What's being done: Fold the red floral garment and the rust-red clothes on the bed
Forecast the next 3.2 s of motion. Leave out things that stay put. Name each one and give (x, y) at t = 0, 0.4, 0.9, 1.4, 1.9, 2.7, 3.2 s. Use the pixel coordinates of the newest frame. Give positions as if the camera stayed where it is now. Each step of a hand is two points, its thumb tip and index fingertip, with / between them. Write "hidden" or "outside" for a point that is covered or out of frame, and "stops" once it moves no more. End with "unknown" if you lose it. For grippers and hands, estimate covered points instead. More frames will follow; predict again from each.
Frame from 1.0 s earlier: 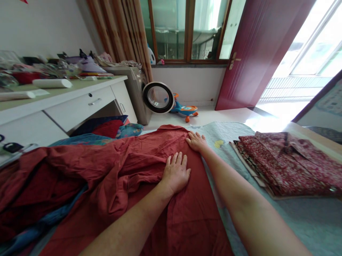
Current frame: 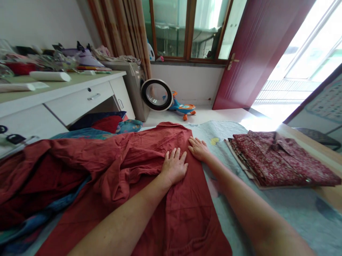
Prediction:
left hand: (188, 164)/(186, 152) (187, 164)/(185, 152) (188, 164)/(187, 153) (200, 214)/(197, 190) (207, 234)/(207, 206) (209, 237)/(209, 210) outside/(217, 253)
right hand: (188, 147)/(188, 139) (193, 168)/(191, 155) (201, 198)/(195, 179) (204, 191)/(200, 175) (212, 236)/(207, 205) outside outside

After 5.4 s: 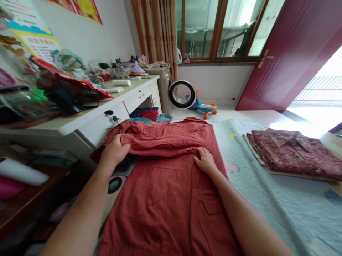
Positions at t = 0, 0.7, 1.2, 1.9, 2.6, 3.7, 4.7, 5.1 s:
rust-red shirt: (168, 171) (172, 165) stops
left hand: (129, 144)/(124, 135) (175, 134)/(171, 137) (173, 132)/(173, 133) (168, 138)/(166, 140) (171, 140)/(170, 141) (184, 155)/(183, 158) (179, 137)/(180, 136) (178, 131)/(178, 132)
right hand: (195, 156)/(195, 150) (196, 141)/(196, 141) (194, 142)/(195, 138) (193, 143)/(194, 138) (193, 143)/(194, 138) (193, 142)/(195, 138) (197, 142)/(194, 143) (191, 151)/(193, 150)

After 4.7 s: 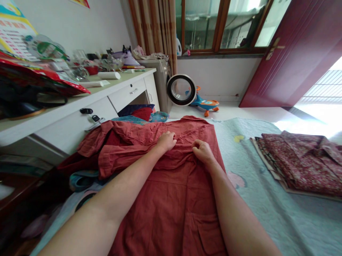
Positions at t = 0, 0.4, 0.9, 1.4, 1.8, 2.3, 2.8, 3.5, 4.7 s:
left hand: (175, 140)/(175, 138) (173, 132)/(173, 134) (173, 131)/(174, 132) (184, 163)/(188, 159) (183, 159)/(186, 158) (190, 166)/(189, 165) (187, 135)/(184, 135) (186, 133)/(182, 135) (166, 138)/(166, 137)
right hand: (195, 147)/(192, 148) (188, 158)/(189, 157) (194, 158)/(191, 161) (199, 148)/(194, 146) (194, 147)/(194, 145) (193, 149)/(195, 141) (197, 145)/(197, 138) unknown

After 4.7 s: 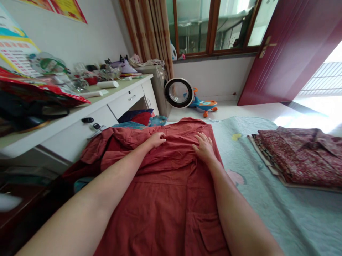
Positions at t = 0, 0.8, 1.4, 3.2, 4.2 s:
rust-red shirt: (166, 174) (163, 180) (158, 187) (163, 186) (161, 185)
left hand: (165, 141)/(166, 140) (145, 154)/(144, 154) (140, 148)/(140, 146) (133, 141)/(130, 145) (122, 149)/(128, 145)
right hand: (192, 145)/(194, 137) (188, 150)/(188, 143) (149, 176)/(147, 173) (151, 178)/(147, 181) (147, 179)/(144, 180)

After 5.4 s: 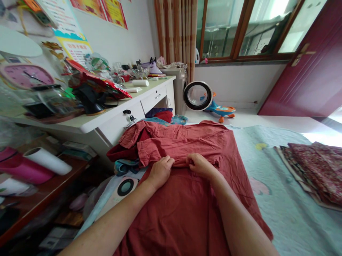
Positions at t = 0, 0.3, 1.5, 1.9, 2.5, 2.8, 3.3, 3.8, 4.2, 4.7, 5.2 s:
left hand: (170, 166)/(173, 167) (171, 170)/(174, 171) (181, 149)/(180, 147) (180, 143)/(180, 146) unknown
right hand: (193, 165)/(187, 164) (192, 168)/(188, 170) (190, 167)/(187, 169) (191, 167)/(188, 169) (192, 170)/(190, 171) (192, 169)/(190, 171) (192, 170)/(188, 173) (213, 150)/(206, 149) (210, 157)/(210, 147) (209, 157)/(210, 147) (210, 144)/(211, 145)

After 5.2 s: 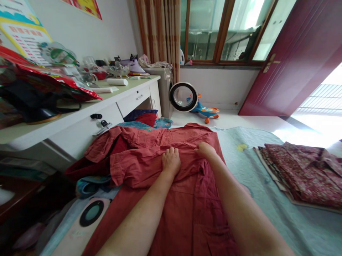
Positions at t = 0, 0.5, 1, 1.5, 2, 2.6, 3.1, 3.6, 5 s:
left hand: (175, 155)/(177, 153) (177, 157)/(178, 150) (180, 153)/(183, 147) (179, 155)/(181, 146) (180, 155)/(182, 148) (190, 158)/(184, 147) unknown
right hand: (195, 149)/(196, 149) (189, 150)/(187, 144) (188, 149)/(184, 145) (187, 149)/(186, 142) (185, 148)/(182, 142) (200, 138)/(199, 136) (199, 139)/(202, 134) (188, 140)/(186, 138) (184, 144)/(181, 141)

